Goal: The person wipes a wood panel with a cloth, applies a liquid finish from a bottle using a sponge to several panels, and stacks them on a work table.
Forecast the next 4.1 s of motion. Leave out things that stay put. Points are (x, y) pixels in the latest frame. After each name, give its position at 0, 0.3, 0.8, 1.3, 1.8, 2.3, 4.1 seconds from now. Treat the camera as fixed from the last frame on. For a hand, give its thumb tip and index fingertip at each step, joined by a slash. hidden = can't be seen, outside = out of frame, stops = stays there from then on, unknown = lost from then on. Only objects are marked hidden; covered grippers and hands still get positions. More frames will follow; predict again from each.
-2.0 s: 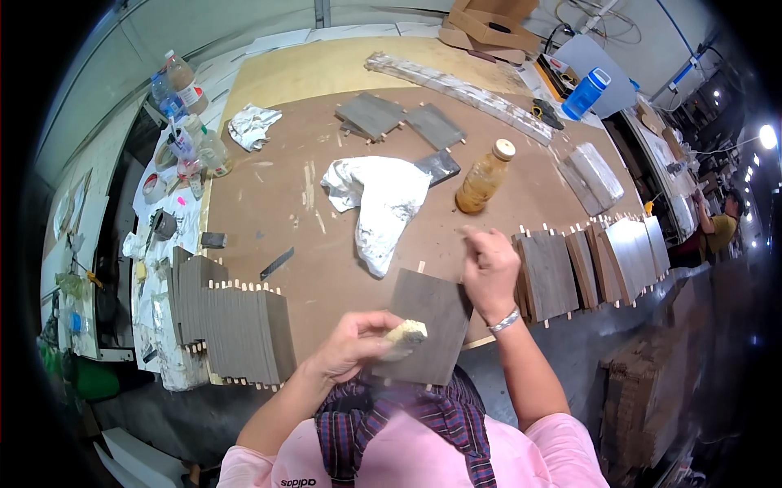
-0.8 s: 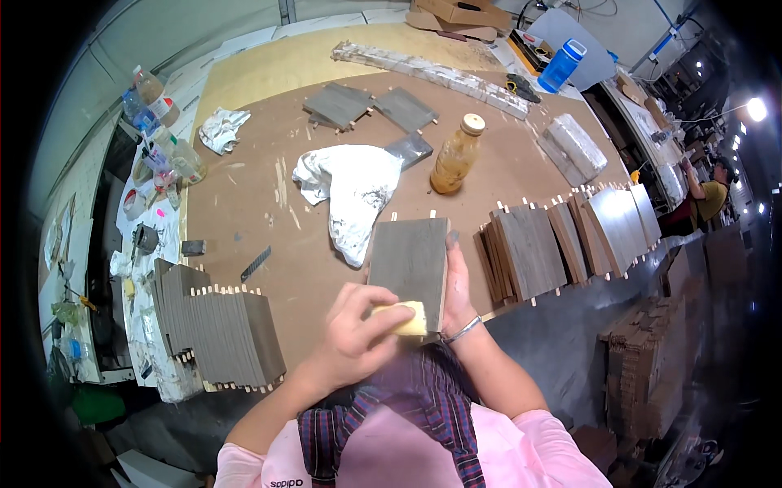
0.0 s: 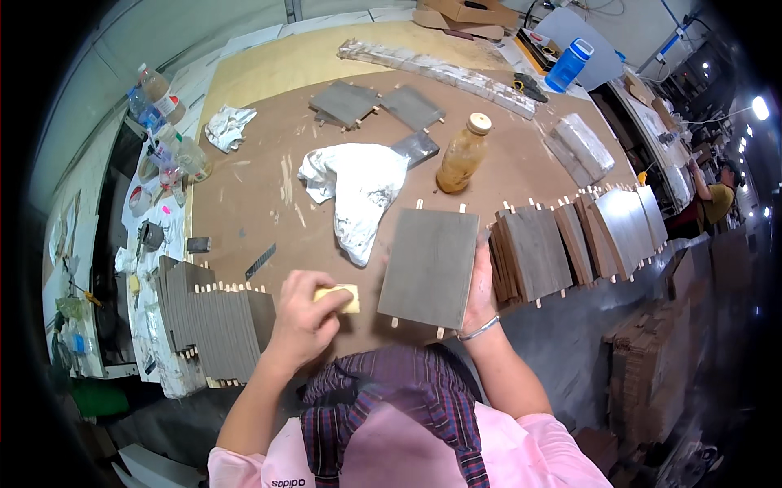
grey wood panel with dowels: (430, 267) (415, 283) (418, 297) (413, 299) (440, 292) (461, 286) (431, 308)
yellow sponge: (340, 299) (379, 273) (412, 275) (357, 246) (316, 272) (305, 269) (305, 269)
large stained white cloth: (357, 189) (357, 189) (357, 189) (357, 189) (357, 189) (357, 188) (405, 236)
left hand: (333, 315)/(346, 294) (378, 294)/(377, 260) (407, 293)/(408, 261) (356, 258)/(353, 232) (310, 258)/(305, 261) (341, 205)/(335, 180) (416, 271)/(418, 221)
right hand: (481, 228)/(418, 222) (460, 277)/(405, 258) (438, 315)/(404, 270) (464, 290)/(403, 266) unknown

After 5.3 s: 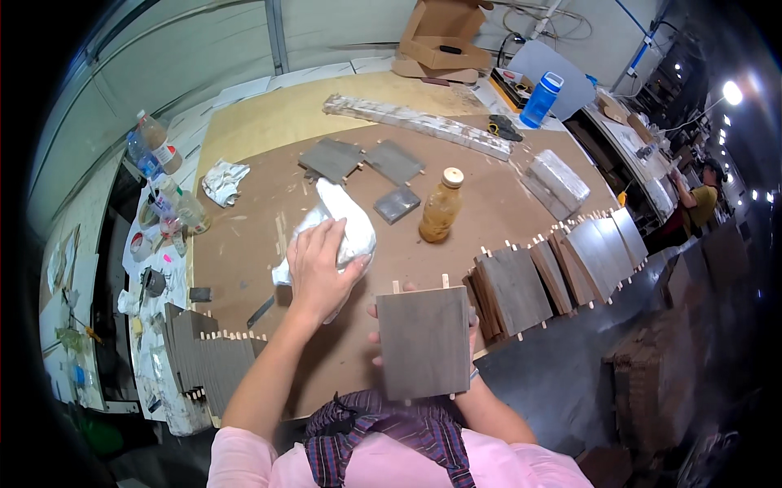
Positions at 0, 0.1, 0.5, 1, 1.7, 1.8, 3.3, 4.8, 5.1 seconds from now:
grey wood panel with dowels: (424, 343) (433, 340) (445, 334) (513, 292) (515, 285) stops
yellow sponge: (301, 319) (301, 319) (301, 319) (301, 319) (301, 319) (301, 319) (368, 322) (370, 286) (341, 287)
grey wood panel with dowels: (270, 373) (270, 373) (270, 373) (270, 373) (270, 373) (270, 373) (427, 325) (384, 354) (391, 339)
left hand: (353, 250)/(342, 228) (364, 275)/(361, 270) (411, 341)/(413, 332) (476, 301)/(475, 302) (225, 359)/(226, 348) (206, 382)/(207, 373) (363, 345)/(358, 309) (363, 306)/(363, 284) (339, 304)/(335, 282)
right hand: (487, 307)/(404, 285) (493, 307)/(412, 285) (495, 303)/(441, 291) (455, 356)/(433, 360) (297, 376)/(300, 362) (274, 383)/(283, 354) (472, 300)/(420, 289) (408, 314)/(360, 323) (431, 302)/(368, 307)

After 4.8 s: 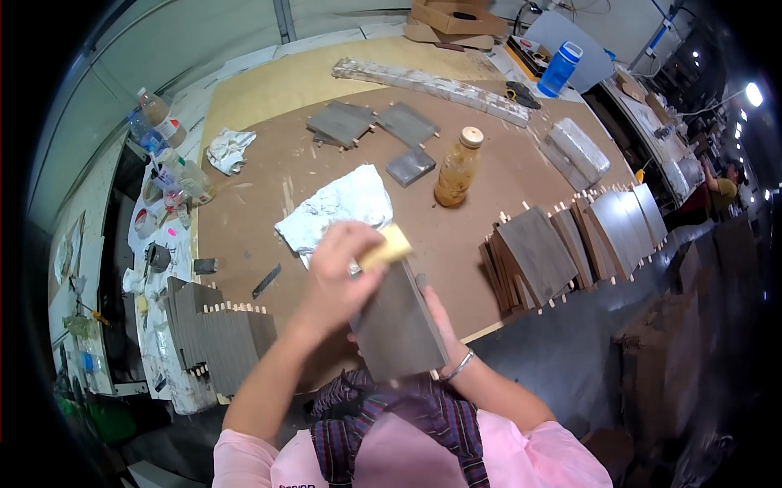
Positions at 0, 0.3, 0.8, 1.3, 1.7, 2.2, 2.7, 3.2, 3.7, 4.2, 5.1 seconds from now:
yellow sponge: (385, 248) (353, 248) (377, 281) (386, 304) (319, 245) (363, 251) (381, 334) (379, 302) (447, 297) (382, 255) (414, 324)
grey wood panel with dowels: (397, 323) (406, 306) (422, 286) (435, 287) (436, 290) (425, 297) (438, 287) (446, 272) (417, 276) (415, 306) (433, 274)
left hand: (377, 270)/(376, 245) (350, 267)/(346, 243) (373, 301)/(370, 271) (364, 302)/(385, 289) (309, 255)/(317, 240) (361, 272)/(357, 240) (364, 347)/(376, 317) (370, 329)/(373, 287) (434, 318)/(430, 282) (382, 276)/(372, 248) (394, 331)/(416, 319)
right hand: (424, 280)/(372, 289) (450, 267)/(381, 272) (474, 257)/(422, 251) (487, 260)/(427, 251) (488, 259)/(419, 249) (469, 275)/(429, 265) (469, 274)/(443, 270) (467, 276)/(444, 259) (421, 312)/(420, 286) (416, 321)/(416, 291) (453, 274)/(450, 244)

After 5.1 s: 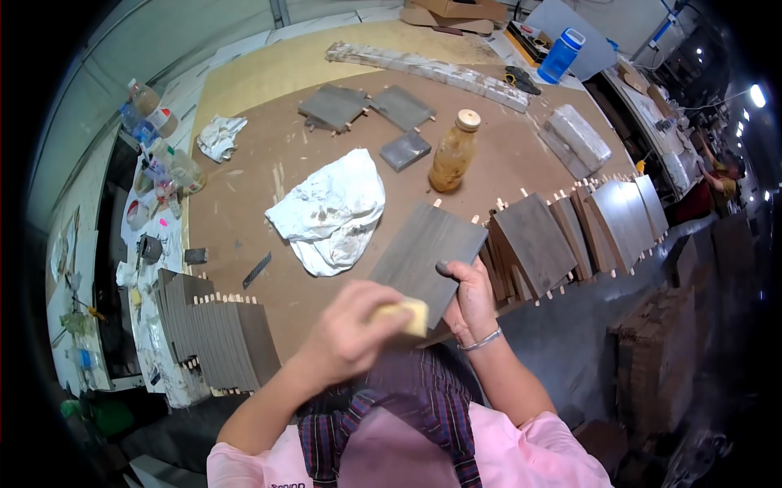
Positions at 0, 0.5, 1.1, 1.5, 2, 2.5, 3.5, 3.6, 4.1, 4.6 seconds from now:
yellow sponge: (404, 318) (347, 272) (359, 276) (361, 276) (365, 288) (376, 301) (365, 277) (361, 274) (412, 279) (351, 249)
grey wood panel with dowels: (425, 265) (418, 278) (387, 281) (389, 281) (402, 293) (406, 302) (416, 302) (420, 300) (422, 300) (410, 308)
left hand: (384, 325)/(407, 312) (335, 293)/(345, 253) (358, 298)/(354, 258) (352, 296)/(353, 255) (353, 306)/(357, 268) (364, 319)/(369, 281) (356, 292)/(362, 258) (360, 293)/(357, 260) (408, 299)/(403, 265) (355, 269)/(349, 243)
right hand: (447, 264)/(444, 233) (437, 279)/(431, 249) (388, 304)/(419, 249) (398, 302)/(421, 254) (428, 260)/(437, 264) (426, 265)/(436, 250) (449, 286)/(404, 276) (449, 303)/(409, 276) (428, 335)/(406, 279) (444, 317)/(402, 276)

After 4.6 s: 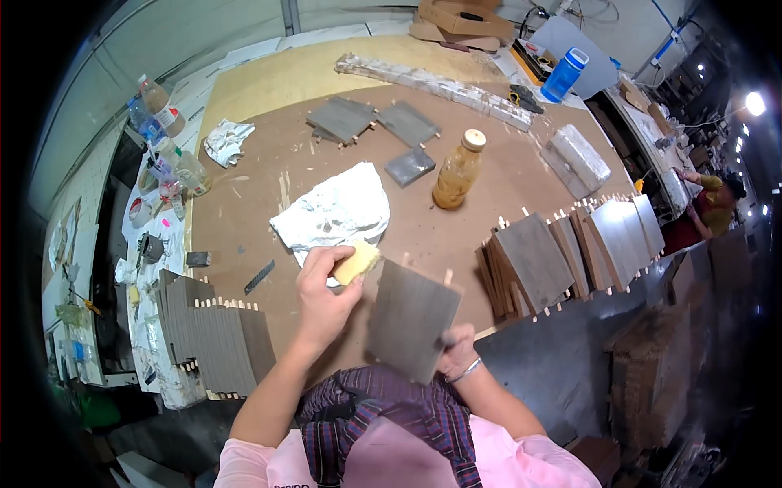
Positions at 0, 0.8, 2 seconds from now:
yellow sponge: (357, 262) (410, 337) (382, 265)
grey wood panel with dowels: (412, 321) (433, 285) (428, 322)
left hand: (359, 281)/(354, 256) (388, 339)/(408, 330) (367, 288)/(381, 261)
right hand: (445, 330)/(404, 289) (483, 254)/(426, 244) (449, 310)/(433, 274)

